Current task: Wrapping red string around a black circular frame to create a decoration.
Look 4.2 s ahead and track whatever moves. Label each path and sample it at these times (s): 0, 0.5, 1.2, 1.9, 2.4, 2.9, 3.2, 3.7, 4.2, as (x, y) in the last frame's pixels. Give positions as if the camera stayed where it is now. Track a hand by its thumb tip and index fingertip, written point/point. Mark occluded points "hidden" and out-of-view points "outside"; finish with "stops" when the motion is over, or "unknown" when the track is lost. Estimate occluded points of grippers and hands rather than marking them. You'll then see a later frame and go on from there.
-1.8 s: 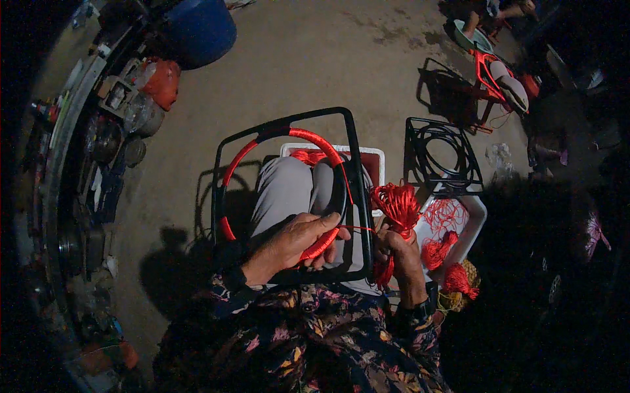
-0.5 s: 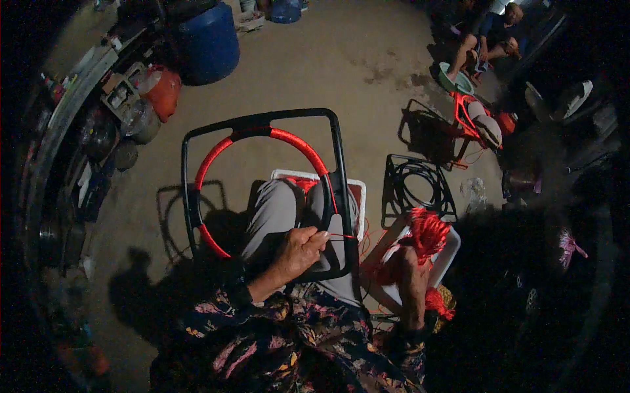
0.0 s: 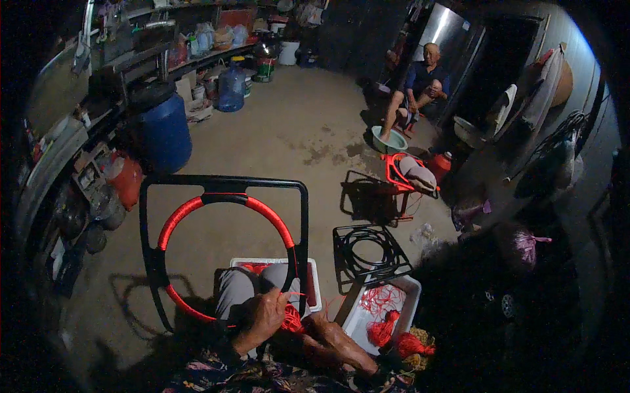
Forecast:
black frame with red-wrapped ring: (226, 257) (230, 254) (208, 275) (227, 285) (240, 287) (247, 293) (251, 291) (248, 293) (252, 299)
bundle of red string: (293, 323) (279, 293) (254, 285) (260, 288) (266, 291) (272, 294) (264, 294) (291, 240) (450, 252)
left hand: (289, 296)/(280, 297) (289, 297)/(284, 296) (271, 304)/(268, 293) (273, 304)/(273, 295) (276, 321)/(274, 320) (292, 318)/(292, 307) (284, 336)/(278, 340) (295, 328)/(288, 329) (295, 321)/(288, 328)
right hand: (304, 341)/(304, 326) (289, 301)/(292, 289) (270, 307)/(270, 291) (283, 326)/(283, 303) (294, 326)/(286, 297) (286, 302)/(280, 285) (275, 302)/(272, 291) (299, 237)/(284, 246) (454, 248)/(449, 246)

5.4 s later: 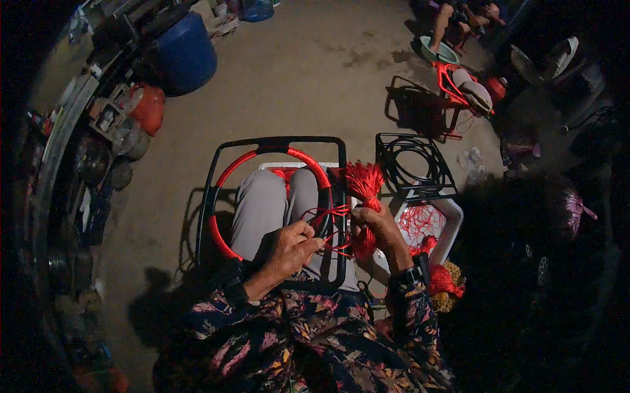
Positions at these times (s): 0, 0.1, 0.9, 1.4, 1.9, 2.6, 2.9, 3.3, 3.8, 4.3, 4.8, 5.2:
black frame with red-wrapped ring: (273, 211) (273, 211) (270, 209) (268, 207) (270, 209) (266, 211) (265, 210) (259, 209) (250, 179) (224, 153) (248, 170) (256, 168)
bundle of red string: (365, 201) (357, 206) (450, 246) (358, 220) (364, 230) (375, 250) (373, 248) (379, 232) (336, 227) (391, 220) (339, 224) (346, 221)
left hand: (323, 241)/(314, 240) (322, 242)/(313, 241) (320, 244)/(312, 237) (322, 241)/(316, 234) (311, 238)/(316, 242) (314, 232)/(314, 244) (321, 240)/(313, 253) (315, 234)/(310, 245) (312, 213)/(309, 214) (292, 171)/(287, 184) (322, 192)/(313, 199) (339, 206)/(330, 210)
right hand: (360, 210)/(358, 214) (349, 218)/(350, 220) (455, 233)/(450, 229) (346, 233)/(347, 229) (355, 249)/(355, 241) (374, 263)/(373, 263) (380, 253)/(377, 255) (376, 233)/(374, 233) (345, 253)/(345, 238) (402, 230)/(399, 219) (343, 246)/(349, 232) (340, 236)/(348, 223)

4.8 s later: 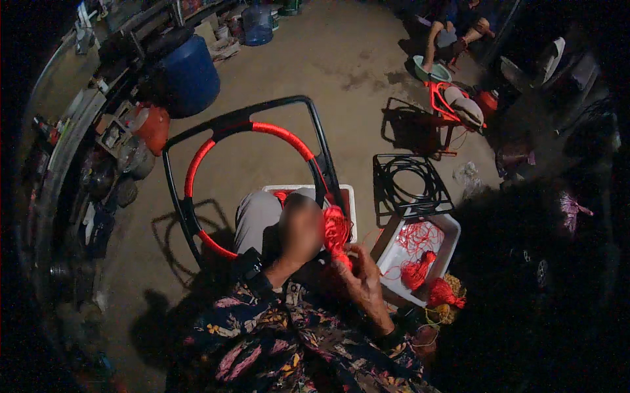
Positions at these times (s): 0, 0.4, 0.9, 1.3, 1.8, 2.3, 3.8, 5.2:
black frame with red-wrapped ring: (251, 192) (259, 190) (261, 200) (256, 208) (262, 212) (274, 214) (282, 233) (262, 231)
bundle of red string: (337, 241) (343, 238) (327, 219) (323, 237) (319, 258) (325, 256) (288, 221) (360, 236)
left hand: (320, 212)/(312, 218) (336, 224)/(328, 227) (324, 231)/(320, 229) (317, 235)/(307, 238) (321, 245)/(317, 238) (331, 260)/(327, 247) (323, 274)/(315, 273) (312, 243)/(309, 250)
right hand: (341, 261)/(346, 248) (338, 252)/(346, 240) (336, 235)/(333, 239) (326, 259)/(329, 249) (343, 246)/(344, 241) (338, 254)/(333, 249) (294, 231)/(296, 217) (354, 251)/(355, 237)

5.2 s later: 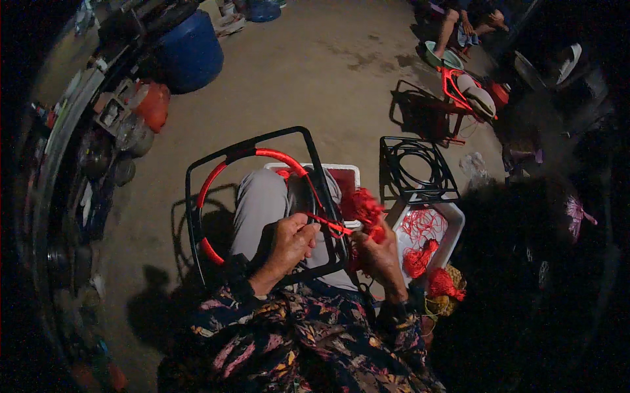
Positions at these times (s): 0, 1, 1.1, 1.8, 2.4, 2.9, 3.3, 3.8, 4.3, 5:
black frame with red-wrapped ring: (264, 210) (264, 214) (264, 214) (266, 216) (245, 192) (239, 179) (242, 186) (259, 191) (266, 192) (275, 211)
bundle of red string: (366, 220) (363, 223) (361, 223) (398, 237) (363, 251) (320, 205) (311, 210) (307, 229) (308, 220) (251, 204)
left hand: (316, 225)/(313, 233) (319, 229)/(318, 232) (320, 229)/(318, 233) (320, 230)/(320, 244) (319, 216)/(311, 226) (322, 212)/(314, 218) (314, 216)/(308, 216) (309, 241)/(310, 236) (322, 248)/(320, 242) (326, 255)/(322, 249)
right hand: (359, 236)/(362, 221) (360, 234)/(366, 219) (358, 234)/(363, 220) (388, 243)/(392, 236) (374, 280)/(376, 261) (334, 236)/(338, 216) (328, 243)/(333, 233) (311, 225)/(313, 216) (299, 203)/(303, 198) (251, 212)/(256, 188)

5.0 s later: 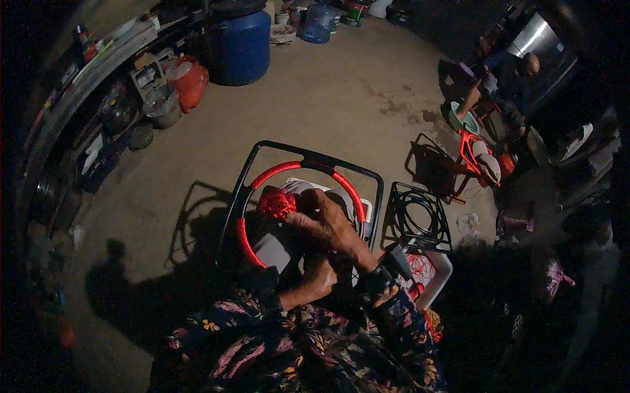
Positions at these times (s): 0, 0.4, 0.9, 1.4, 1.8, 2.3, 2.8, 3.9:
black frame with red-wrapped ring: (302, 224) (296, 223) (287, 224) (285, 221) (292, 226) (296, 229) (295, 228) (295, 235)
bundle of red string: (287, 211) (299, 188) (507, 292) (381, 257) (401, 275) (417, 287) (443, 309) (386, 289)
left hand: (340, 275)/(338, 268) (329, 273)/(329, 266) (337, 240)/(333, 253) (333, 243)/(329, 255) (335, 244)/(334, 248) (338, 250)/(338, 264) (335, 247)/(338, 261) (345, 267)/(341, 281)
right hand: (291, 219)/(297, 198) (296, 203)/(298, 190) (470, 279)/(465, 275) (376, 261)/(380, 256) (398, 279)/(405, 265) (411, 294)/(416, 285) (433, 311)/(437, 304) (387, 292)/(386, 287)

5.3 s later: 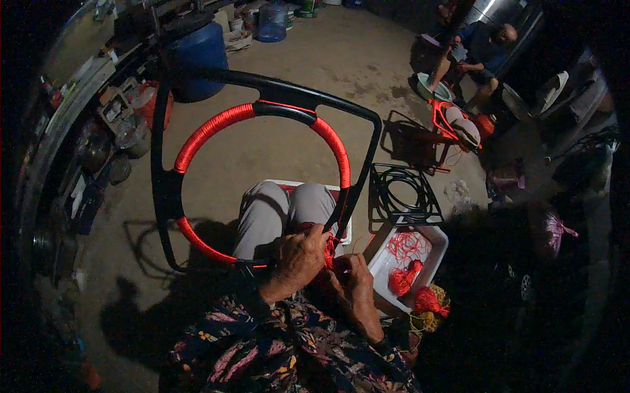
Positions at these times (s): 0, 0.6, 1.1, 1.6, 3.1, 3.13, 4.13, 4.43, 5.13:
black frame with red-wrapped ring: (261, 182) (270, 206) (278, 215) (280, 226) (263, 234) (259, 235) (268, 233) stops
bundle of red string: (321, 252) (315, 240) (318, 258) (279, 204) (456, 213) (469, 219) (400, 254) (433, 273) (375, 260)
left hand: (325, 236)/(320, 236) (317, 247)/(316, 245) (317, 255)/(310, 250) (316, 261)/(311, 258) (313, 248)/(311, 249) (316, 246)/(314, 245) (314, 246)/(305, 234) (313, 245)/(308, 240) (309, 243)/(311, 253)
right hand: (332, 272)/(338, 259) (336, 263)/(336, 255) (307, 226)/(316, 221) (275, 201)/(276, 192) (448, 214)/(432, 213) (458, 228)/(444, 226) (390, 265)/(396, 252) (425, 276)/(430, 266) (362, 268)/(366, 260)

